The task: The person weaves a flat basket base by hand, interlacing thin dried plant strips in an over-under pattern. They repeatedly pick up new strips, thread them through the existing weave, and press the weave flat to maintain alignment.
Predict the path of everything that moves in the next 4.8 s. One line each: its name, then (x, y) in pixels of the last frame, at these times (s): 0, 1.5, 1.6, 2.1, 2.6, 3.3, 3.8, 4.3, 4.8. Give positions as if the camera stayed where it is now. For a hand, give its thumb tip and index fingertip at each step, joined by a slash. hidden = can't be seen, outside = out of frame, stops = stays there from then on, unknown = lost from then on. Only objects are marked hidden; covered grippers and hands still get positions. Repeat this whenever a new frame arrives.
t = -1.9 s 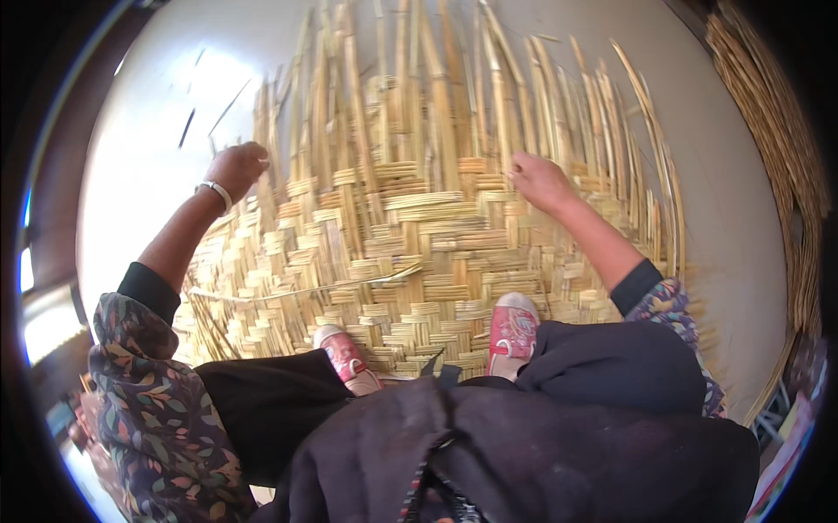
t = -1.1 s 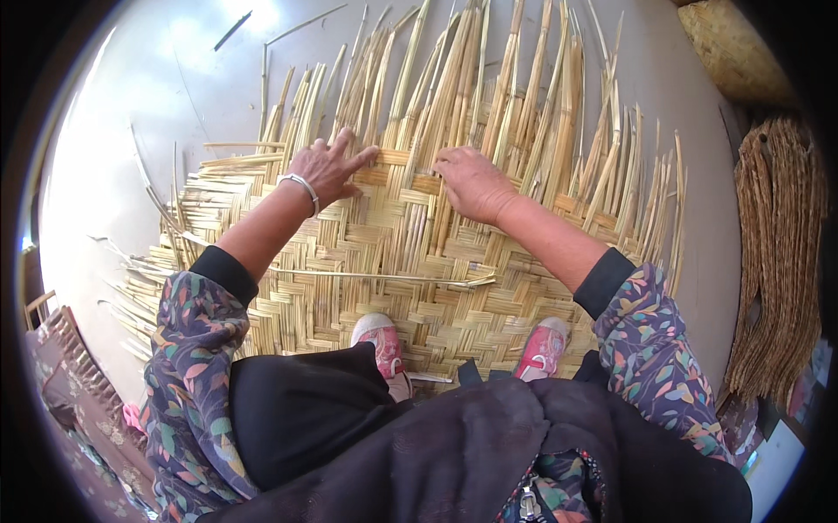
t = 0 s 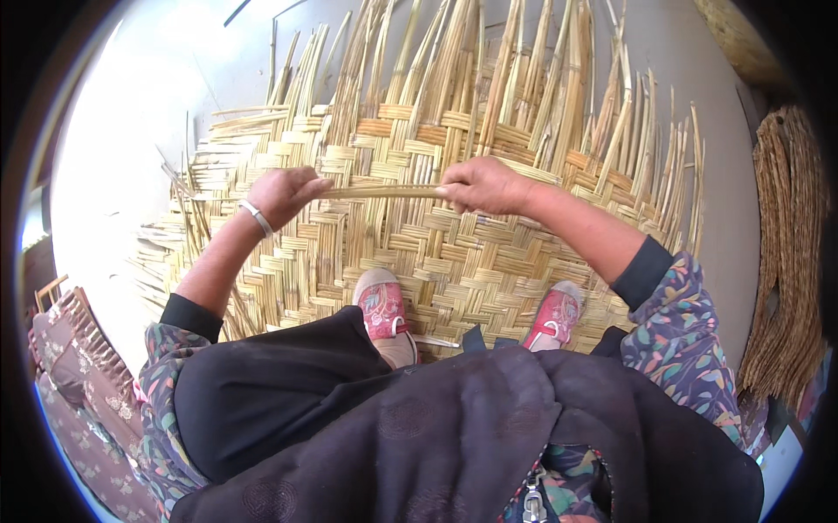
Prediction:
flat dried reed strip: (380, 192) (564, 165) (569, 168) (580, 177) (595, 161) (589, 177) (594, 177) stops
thin split reed strip: (321, 194) (500, 128) (511, 129) (438, 134) (516, 236) stops
left hand: (329, 183)/(310, 194) (525, 142)/(512, 148) (539, 147)/(527, 150) (526, 135)/(512, 135) (547, 109)/(554, 102) (592, 115)/(585, 111) (593, 111)/(584, 109) (571, 132)/(563, 130) (556, 123)/(556, 112)
right hand: (438, 192)/(450, 201) (619, 203)/(619, 213) (615, 201)/(614, 212) (606, 194)/(606, 204) (600, 149)/(593, 150) (602, 142)/(593, 140) stops

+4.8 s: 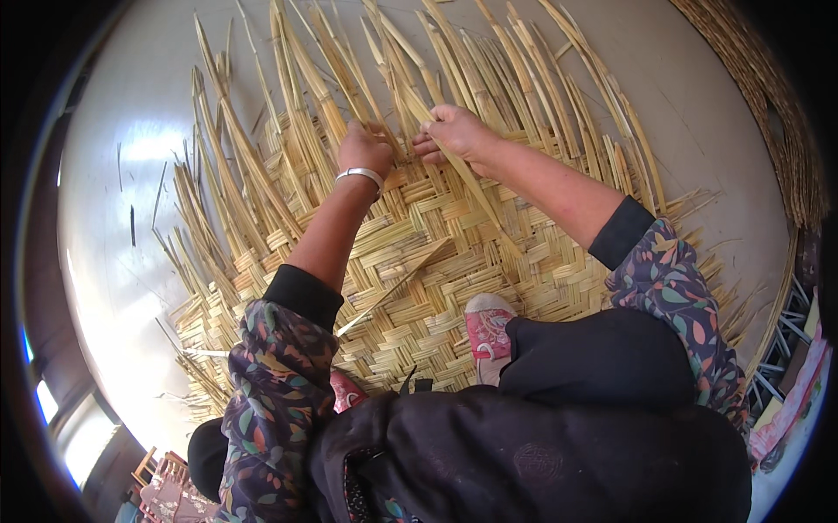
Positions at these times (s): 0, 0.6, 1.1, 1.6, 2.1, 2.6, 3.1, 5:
flat dried reed strip: (456, 160) (428, 161) (457, 115) (461, 114) (461, 112) (469, 135) (469, 131) (455, 119)
left hand: (379, 143)/(375, 130) (371, 109)/(376, 97) (347, 155)/(343, 151) (356, 163)/(353, 163) (359, 169)/(356, 170) (363, 172)/(360, 172) (366, 162)/(358, 159) (384, 135)/(360, 127)
right hand: (423, 125)/(418, 130) (411, 130)/(408, 135) (424, 132)/(445, 131) (421, 130)/(445, 132) (430, 131)/(447, 133) (442, 143)/(447, 145) (437, 147)/(449, 146) (441, 136)/(437, 137)

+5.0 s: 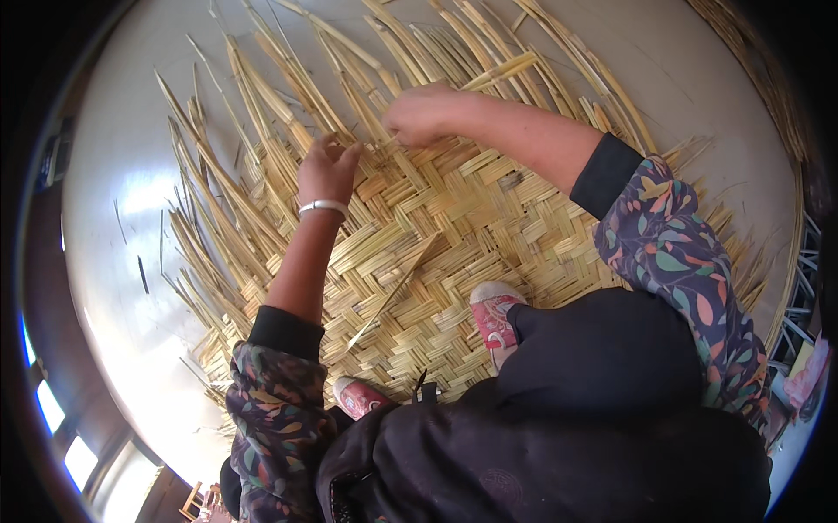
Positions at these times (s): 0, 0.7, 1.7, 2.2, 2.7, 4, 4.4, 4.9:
flat dried reed strip: (426, 114) (437, 125) (435, 112) (400, 96) (399, 96) (389, 93) (381, 93) (424, 104)
left hand: (359, 144)/(335, 141) (357, 143)/(349, 141) (414, 141)/(399, 152) (405, 132)/(394, 141) (406, 133)/(393, 143) (401, 134)/(391, 142) (397, 132)/(391, 141) (410, 138)/(402, 143)
right hand: (413, 134)/(411, 136) (413, 151)/(414, 148) (446, 91)/(445, 91) (443, 92)/(445, 88) (456, 93)/(447, 85) (433, 100)/(432, 97) (418, 104)/(421, 75) (418, 96)/(417, 96)

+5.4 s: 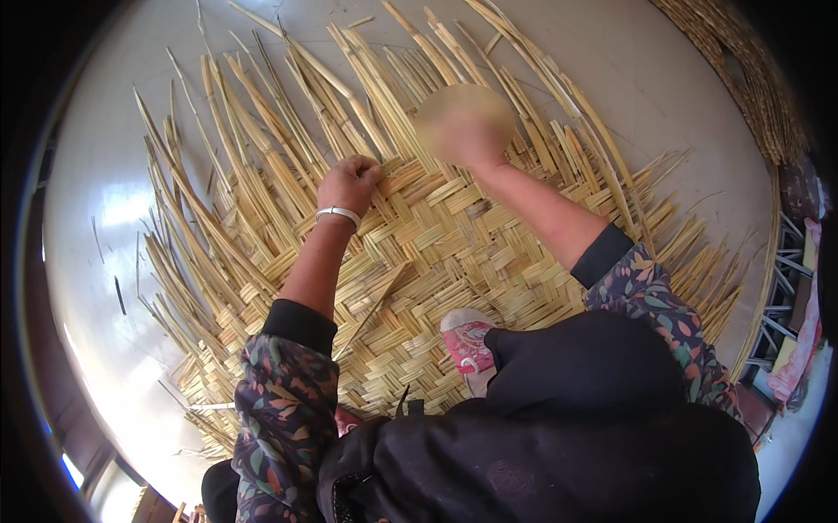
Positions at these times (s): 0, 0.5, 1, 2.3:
flat dried reed strip: (409, 160) (408, 159) (408, 159) (436, 136)
left hand: (377, 169)/(371, 170) (374, 167)/(369, 168) (372, 164)/(368, 167) (412, 157)/(412, 142)
right hand: (439, 130)/(438, 128) (462, 122)/(453, 120) (440, 130)/(446, 126) (450, 135)/(461, 130)

